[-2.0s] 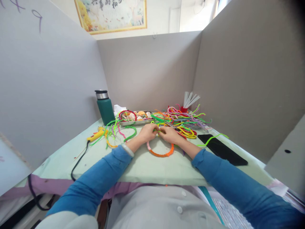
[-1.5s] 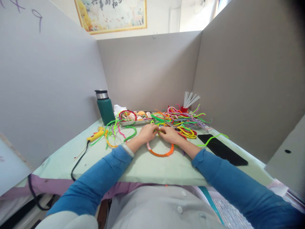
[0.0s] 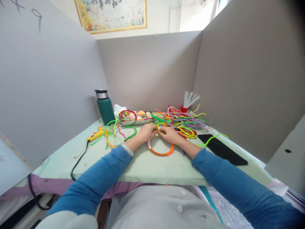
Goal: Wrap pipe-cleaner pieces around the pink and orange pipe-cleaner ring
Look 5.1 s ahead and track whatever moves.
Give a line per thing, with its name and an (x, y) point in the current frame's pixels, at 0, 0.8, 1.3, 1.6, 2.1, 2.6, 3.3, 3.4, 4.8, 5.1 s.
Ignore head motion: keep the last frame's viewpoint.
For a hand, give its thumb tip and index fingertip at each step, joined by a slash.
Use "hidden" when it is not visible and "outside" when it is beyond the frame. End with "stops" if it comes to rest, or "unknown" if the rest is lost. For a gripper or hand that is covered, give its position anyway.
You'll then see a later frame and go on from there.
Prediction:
right hand: (160, 133)/(160, 135) (159, 134)/(158, 136) (158, 135)/(156, 135) (158, 134)/(158, 137) (159, 130)/(160, 134) (158, 132)/(159, 136) (159, 129)/(160, 134) (159, 130)/(160, 134) (160, 128)/(158, 128) (160, 128)/(158, 129)

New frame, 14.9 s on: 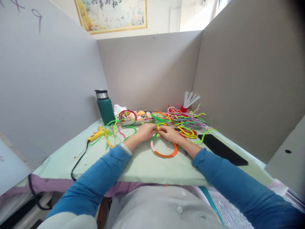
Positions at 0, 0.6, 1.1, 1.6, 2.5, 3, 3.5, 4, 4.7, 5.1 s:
pink, orange and green pipe-cleaner ring: (164, 144) (164, 145) (164, 145) (164, 145) (164, 145) (165, 145) (165, 146) (167, 146) (168, 141) (170, 139)

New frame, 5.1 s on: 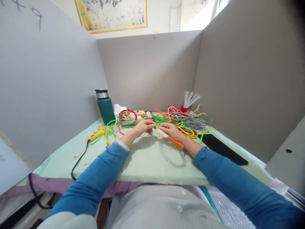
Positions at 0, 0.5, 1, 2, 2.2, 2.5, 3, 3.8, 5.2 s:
pink, orange and green pipe-cleaner ring: (170, 138) (168, 139) (163, 141) (162, 141) (162, 141) (162, 141) (162, 141) (162, 143) (163, 144)

